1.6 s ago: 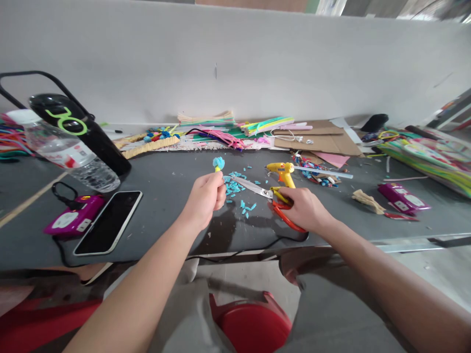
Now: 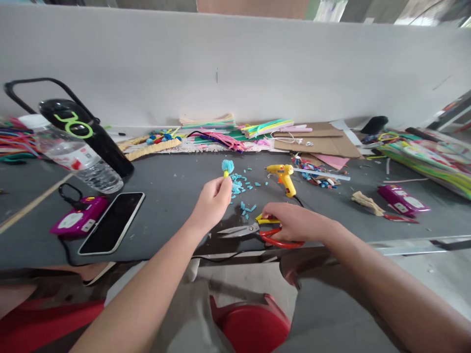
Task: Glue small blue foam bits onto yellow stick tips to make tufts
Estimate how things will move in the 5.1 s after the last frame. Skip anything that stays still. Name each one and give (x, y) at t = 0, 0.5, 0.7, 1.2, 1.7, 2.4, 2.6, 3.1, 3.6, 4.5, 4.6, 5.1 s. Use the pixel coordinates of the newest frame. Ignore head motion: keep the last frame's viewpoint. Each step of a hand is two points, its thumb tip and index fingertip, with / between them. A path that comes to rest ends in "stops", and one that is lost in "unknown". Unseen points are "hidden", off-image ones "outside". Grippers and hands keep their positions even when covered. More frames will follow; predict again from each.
yellow stick with blue foam tuft: (227, 171) (234, 173) (239, 175) (240, 177) (238, 177) (244, 181) (247, 183) stops
left hand: (233, 179)/(226, 198) (239, 182)/(232, 202) (243, 185)/(236, 202) (244, 187)/(240, 203) (241, 188)/(231, 202) (241, 190)/(238, 197) (242, 191)/(240, 197) stops
right hand: (271, 234)/(266, 223) (259, 214)/(258, 208) (249, 199)/(245, 194) (255, 196)/(252, 200) (261, 189)/(264, 190) (262, 184)/(264, 186) (261, 183)/(262, 185) (259, 185)/(259, 187) (259, 183)/(261, 185) (263, 185)/(262, 181) (260, 186)/(258, 185) (261, 183)/(253, 178)

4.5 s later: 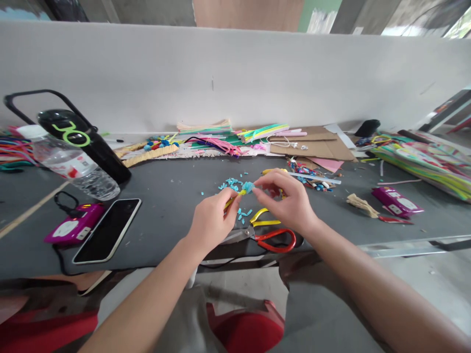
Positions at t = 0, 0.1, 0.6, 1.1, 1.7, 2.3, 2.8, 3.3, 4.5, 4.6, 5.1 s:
yellow stick with blue foam tuft: (244, 190) (243, 190) (242, 190) (246, 191) (244, 197) (244, 197) (244, 198) (240, 190) (229, 178) (233, 179) (241, 189)
left hand: (239, 200)/(237, 204) (239, 200)/(238, 203) (238, 199)/(237, 205) (238, 199)/(238, 203) (244, 204)/(238, 212) (245, 204)/(235, 214) (244, 209)/(237, 213) (244, 208)/(234, 207) (223, 182)/(225, 194) (227, 185)/(228, 194) (236, 199)/(236, 205)
right hand: (256, 190)/(255, 187) (253, 192)/(252, 191) (254, 189)/(247, 184) (253, 197)/(248, 183) (249, 202)/(245, 190) (249, 202)/(244, 192) (249, 201)/(244, 192) (258, 188)/(252, 177) (253, 187)/(261, 202) (253, 189)/(258, 201) (252, 201)/(248, 180)

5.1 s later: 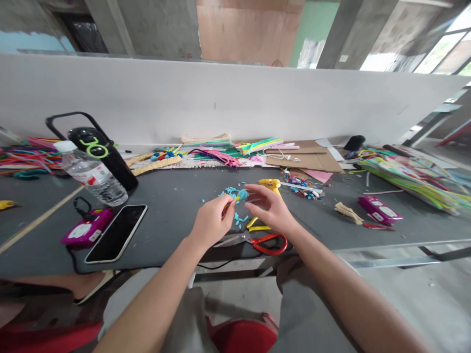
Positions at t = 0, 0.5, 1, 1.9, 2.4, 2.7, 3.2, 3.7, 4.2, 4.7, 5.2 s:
yellow stick with blue foam tuft: (239, 196) (241, 202) (241, 202) (238, 197) (236, 195) (232, 194) stops
yellow hot glue gun: (272, 184) (272, 184) (272, 184) (272, 184) (272, 185) (272, 182) (266, 194) stops
left hand: (235, 204)/(235, 210) (238, 209)/(234, 218) (240, 208)/(237, 217) (233, 196)/(234, 210) (233, 196)/(231, 207) (229, 196)/(228, 204) stops
right hand: (248, 206)/(245, 188) (245, 205)/(244, 196) (248, 205)/(246, 196) (256, 195)/(266, 211) (266, 196)/(278, 198) (265, 191)/(267, 193) (255, 202)/(253, 199) (251, 205)/(246, 197) stops

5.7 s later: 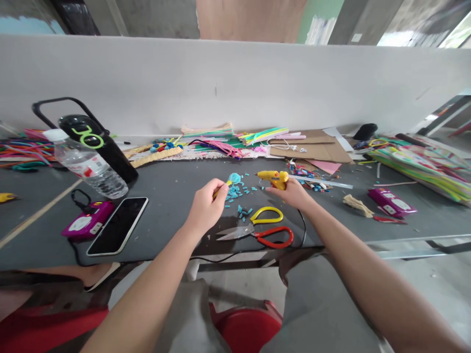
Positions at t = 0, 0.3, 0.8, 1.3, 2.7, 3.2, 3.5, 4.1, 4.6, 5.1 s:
yellow stick with blue foam tuft: (232, 180) (225, 177) (225, 179) (226, 181) (243, 186) (243, 187) (244, 188) stops
left hand: (229, 186)/(227, 195) (221, 183)/(220, 191) (221, 186)/(220, 192) (223, 188)/(220, 194) (249, 195)/(245, 203) (242, 190)/(242, 201) (243, 191)/(242, 203) stops
right hand: (267, 188)/(272, 189) (272, 189)/(277, 189) (270, 207)/(273, 211) (250, 211)/(251, 212) (250, 192)/(250, 201) (254, 193)/(254, 196) (253, 193)/(253, 196) (254, 192)/(255, 196) (260, 192)/(258, 193) (255, 194)/(253, 194)

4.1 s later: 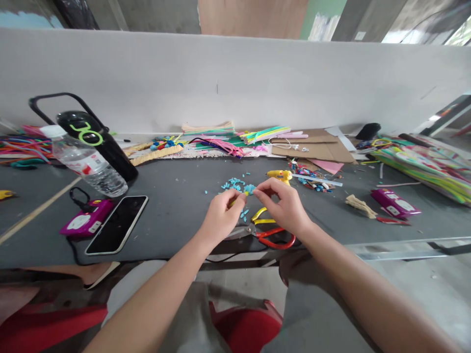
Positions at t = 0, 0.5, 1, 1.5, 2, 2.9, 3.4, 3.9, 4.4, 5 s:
yellow stick with blue foam tuft: (247, 191) (248, 190) (248, 190) (247, 191) (248, 191) (235, 177) (210, 164) (229, 175) (232, 179) (233, 182)
yellow hot glue gun: (282, 176) (282, 176) (282, 176) (282, 176) (282, 176) (282, 176) (282, 176) (279, 177) (270, 187) (268, 189)
left hand: (246, 195)/(246, 207) (246, 193)/(246, 205) (247, 194)/(245, 206) (248, 195)/(244, 208) (246, 195)/(245, 206) (230, 180)/(233, 191) (209, 171)/(213, 180) (225, 180)/(225, 191) (227, 182)/(226, 196) (228, 183)/(222, 199)
right hand: (256, 192)/(257, 195) (262, 191)/(261, 193) (257, 194)/(255, 193) (255, 196)/(251, 193) (256, 195)/(254, 193) (262, 200)/(259, 193) (283, 186)/(292, 186) (270, 186)/(270, 187) (261, 197)/(256, 193) (260, 199)/(254, 196)

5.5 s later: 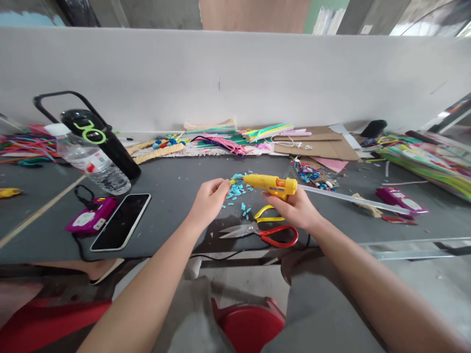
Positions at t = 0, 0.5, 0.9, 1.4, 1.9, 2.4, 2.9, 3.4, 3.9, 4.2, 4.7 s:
yellow stick with blue foam tuft: (235, 179) (236, 181) (234, 178) (227, 173) (229, 176) (229, 176) (230, 176) (230, 176) (236, 173) (241, 176) (241, 177)
yellow hot glue gun: (274, 184) (275, 182) (281, 175) stops
left hand: (231, 181)/(224, 197) (231, 182)/(227, 198) (228, 181)/(228, 194) (221, 179)/(223, 189) (223, 181)/(225, 191) (224, 181)/(226, 191) (223, 180)/(226, 191) (225, 181)/(226, 190) (238, 182)/(237, 192) (242, 185)/(239, 197) (242, 186)/(238, 199)
right hand: (264, 196)/(258, 192) (266, 193)/(260, 189) (273, 182)/(275, 186) (278, 186)/(293, 190) (244, 196)/(243, 194) (244, 194)/(242, 194) (247, 191)/(244, 193) (248, 194)/(247, 195) (241, 195)/(249, 189) (242, 193)/(250, 189) (244, 194)/(244, 197)

